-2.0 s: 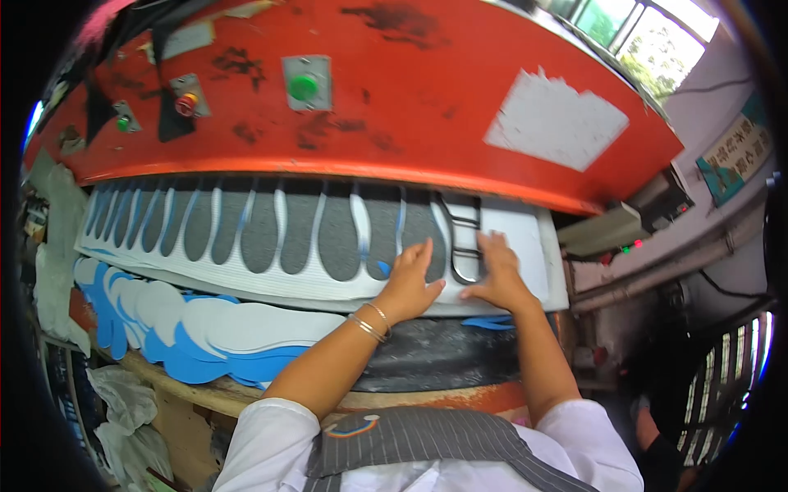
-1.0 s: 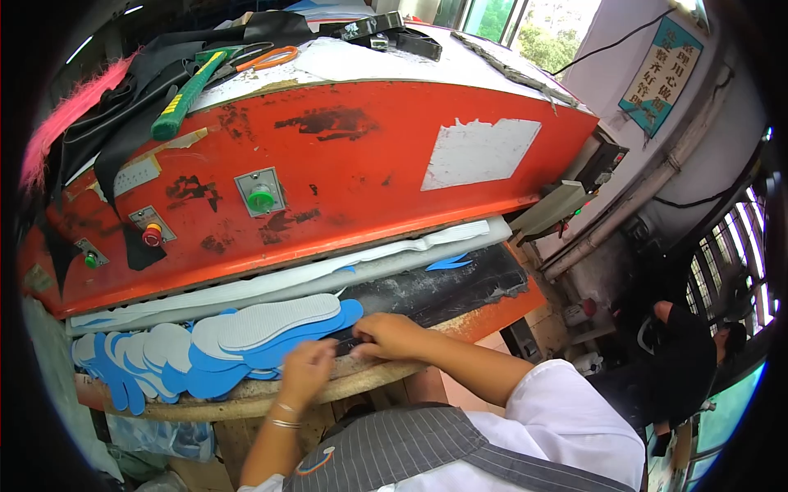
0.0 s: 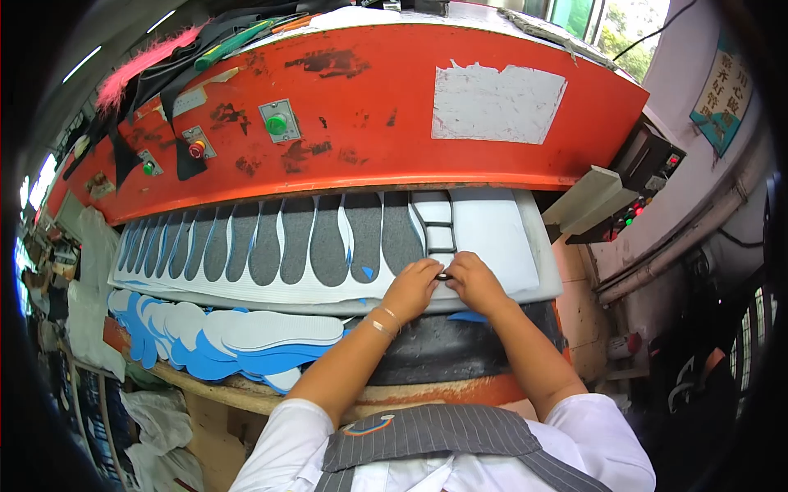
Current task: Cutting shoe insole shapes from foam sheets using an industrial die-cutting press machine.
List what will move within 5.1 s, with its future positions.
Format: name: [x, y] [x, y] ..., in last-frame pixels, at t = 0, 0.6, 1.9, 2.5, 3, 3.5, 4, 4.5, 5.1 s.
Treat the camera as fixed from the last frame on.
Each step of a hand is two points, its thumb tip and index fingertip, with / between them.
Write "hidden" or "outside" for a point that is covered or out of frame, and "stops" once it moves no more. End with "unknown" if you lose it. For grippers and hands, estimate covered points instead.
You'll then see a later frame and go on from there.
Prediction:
metal insole cutting die: [435, 234] [446, 219] [392, 318] [444, 355] [476, 217] [465, 227] [481, 223] [473, 233] [479, 241]
stack of white and blue insoles: hidden [456, 272] [405, 294] [374, 331] [293, 332] stops
left hand: [439, 283]/[441, 272] [455, 256]/[452, 258] [374, 336]/[361, 293] [319, 332]/[339, 312] [239, 305]/[220, 291] [429, 268]/[427, 253] [423, 266]/[422, 252] [447, 276]/[441, 255] [458, 275]/[455, 252]
right hand: [448, 280]/[448, 270] [459, 258]/[463, 254] [436, 328]/[400, 323] [438, 331]/[400, 342] [458, 277]/[454, 249] [497, 255]/[507, 249] [493, 253]/[511, 231] [480, 290]/[487, 256] [490, 291]/[500, 258]

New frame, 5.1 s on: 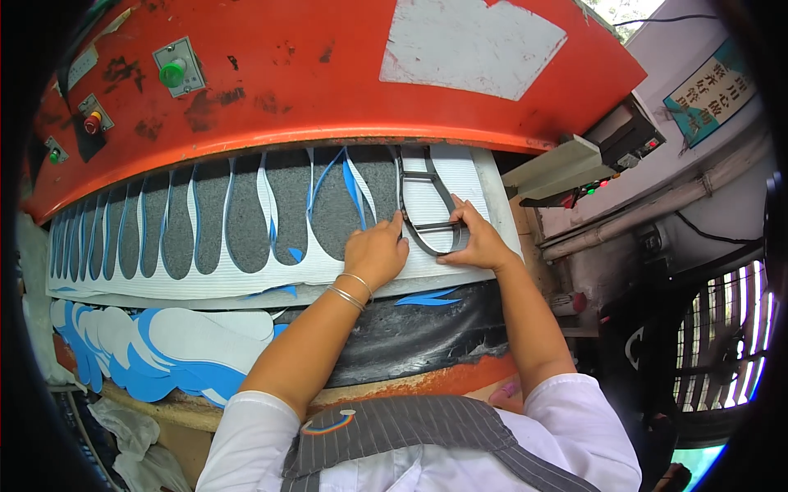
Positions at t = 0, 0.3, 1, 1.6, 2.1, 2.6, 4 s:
metal insole cutting die: [428, 202] [424, 178] [424, 178] [424, 178] [424, 178] [427, 193] [543, 402]
sliding press table: [376, 338] [376, 338] [376, 338] [329, 244] [354, 347] stops
left hand: [403, 244]/[397, 215] [312, 207]/[299, 170] [67, 206]/[60, 194] [309, 315]/[305, 316] [365, 286]/[367, 279] [411, 264]/[412, 258] [265, 398]/[237, 354]
right hand: [442, 261]/[453, 222] [436, 233]/[457, 178] [187, 176]/[195, 157] [330, 336]/[324, 311] [406, 236]/[405, 220] [419, 274]/[426, 265] [595, 350]/[575, 345]

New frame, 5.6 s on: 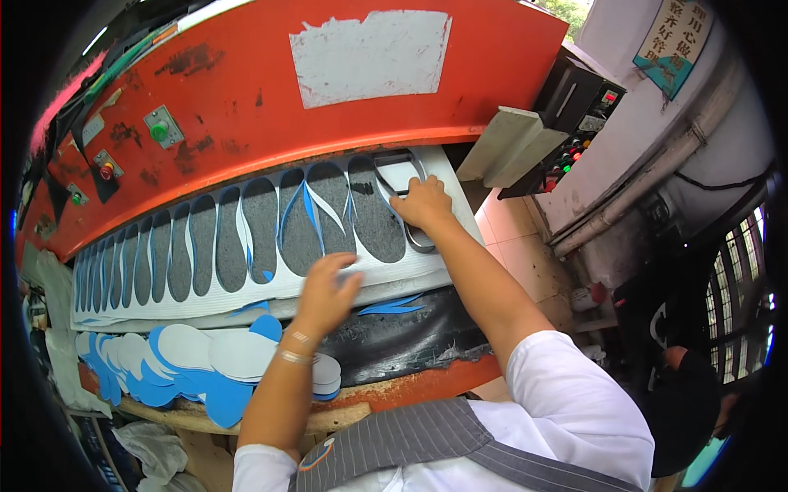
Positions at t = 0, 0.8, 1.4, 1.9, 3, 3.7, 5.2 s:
metal insole cutting die: [405, 194] [413, 206] [412, 200] hidden hidden [386, 186] [409, 209]
sliding press table: [363, 342] [363, 342] [363, 342] [363, 342] [314, 236] [349, 324] [349, 324]
left hand: [358, 278]/[354, 260] [415, 280]/[413, 263] [401, 252]/[393, 223] [88, 234]/[73, 242] [291, 305]/[286, 306] [390, 253]/[392, 244] [409, 326]/[407, 301]
right hand: [396, 201]/[417, 186] [426, 270]/[433, 220] [423, 250]/[427, 201] [181, 225]/[184, 181] [311, 322]/[309, 300] [404, 253]/[403, 247] [223, 147]/[221, 150]

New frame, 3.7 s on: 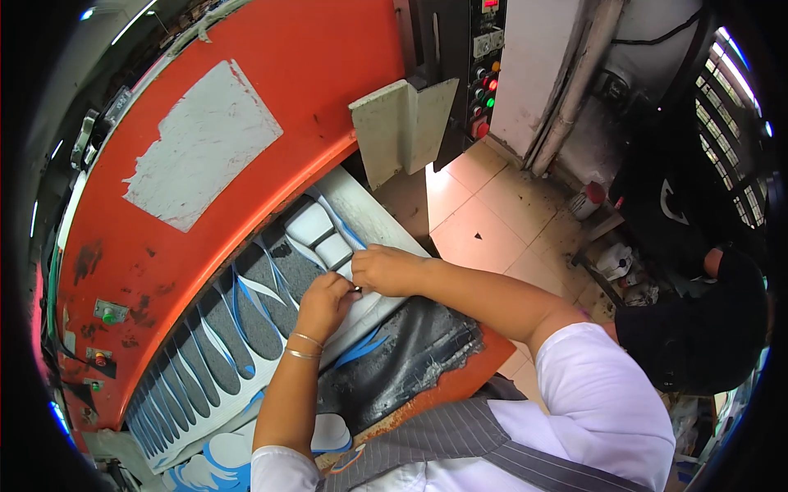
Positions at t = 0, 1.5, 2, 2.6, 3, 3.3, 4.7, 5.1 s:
metal insole cutting die: [320, 237] [342, 258] stops
green and yellow hammer: [64, 336] [64, 336] [66, 285] [148, 396] [411, 342] [577, 433] [593, 200] [420, 279]
left hand: [354, 297]/[351, 289] [396, 361]/[383, 341] outside/[328, 487] [276, 460]/[276, 454] [331, 457]/[335, 452] [332, 457]/[337, 452] [391, 431]/[387, 425] [393, 432]/[388, 427]
right hand: [366, 292]/[363, 286] [152, 350]/[158, 336] [61, 292]/[66, 296] [269, 418]/[241, 354] [441, 363]/[450, 364] [489, 388]/[473, 349] [550, 255]/[519, 272] [485, 295]/[488, 309]

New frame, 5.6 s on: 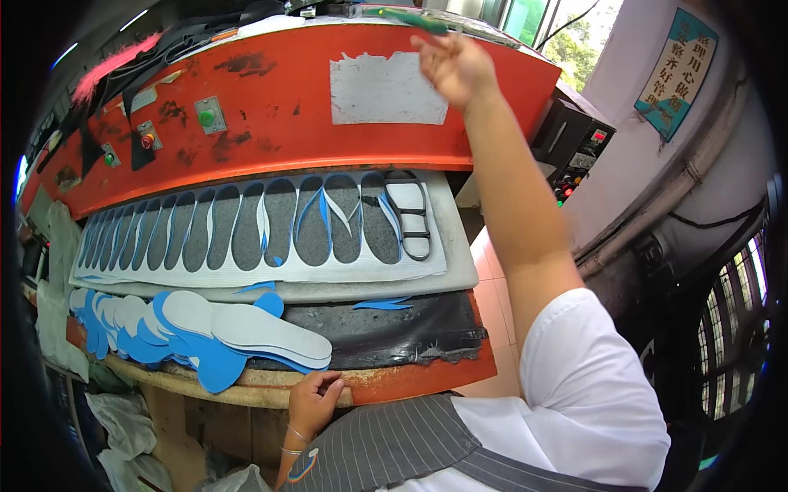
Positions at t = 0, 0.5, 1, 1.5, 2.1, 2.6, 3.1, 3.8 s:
metal insole cutting die: [409, 215] [418, 213] [352, 312] [342, 337] [359, 317] [372, 315] stops
green and yellow hammer: [412, 20] [378, 16] [378, 16] hidden hidden hidden hidden hidden
stack of white and blue insoles: hidden [415, 206] [335, 304] [312, 350] [277, 389] [259, 394] [195, 346] [142, 354]
left hand: [340, 383]/[337, 377] [339, 385]/[338, 378] [334, 326]/[324, 285] [344, 372]/[332, 344] [235, 387]/[240, 360] [207, 387]/[226, 342] [180, 390]/[195, 338] [153, 339]/[157, 324]
right hand: [442, 37]/[422, 39] [413, 225]/[422, 207] [395, 355]/[374, 305] [390, 391]/[343, 348] [385, 347]/[376, 313] [360, 378]/[344, 332] [258, 386]/[233, 356] [188, 414]/[181, 403]

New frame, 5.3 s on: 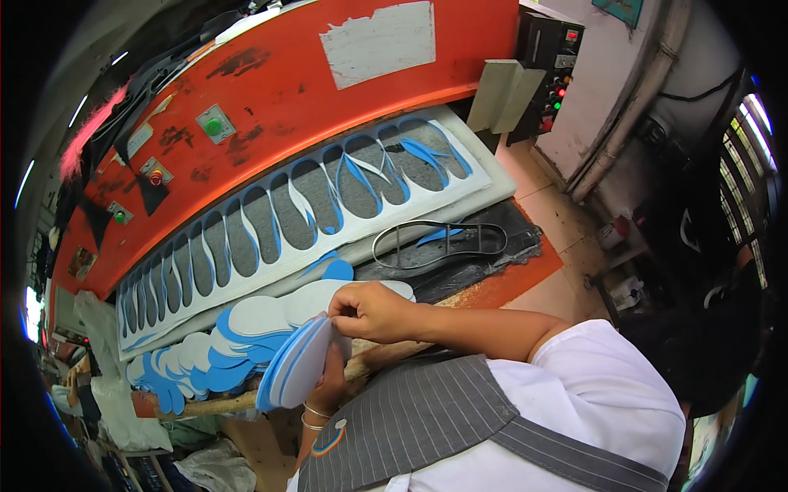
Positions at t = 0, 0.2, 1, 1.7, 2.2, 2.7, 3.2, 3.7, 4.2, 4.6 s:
stack of white and blue insoles: [297, 362] [356, 393] [279, 330] [277, 359] [260, 362] [266, 349] [291, 355] [287, 365] [274, 397] [282, 378]
left hand: [333, 347]/[323, 321] [351, 354]/[346, 345] [247, 342]/[274, 306] [270, 349]/[290, 320] [237, 375]/[273, 345] [264, 393]/[280, 346] [304, 407]/[304, 362] [317, 424]/[257, 353] [306, 415]/[313, 389] [341, 426]/[298, 380]
right hand: [336, 324]/[336, 317] [347, 327]/[350, 332] [542, 243]/[550, 247] [312, 381]/[304, 371] [307, 384]/[308, 383] [323, 368]/[322, 360] [338, 371]/[332, 367] [351, 405]/[341, 401] stops

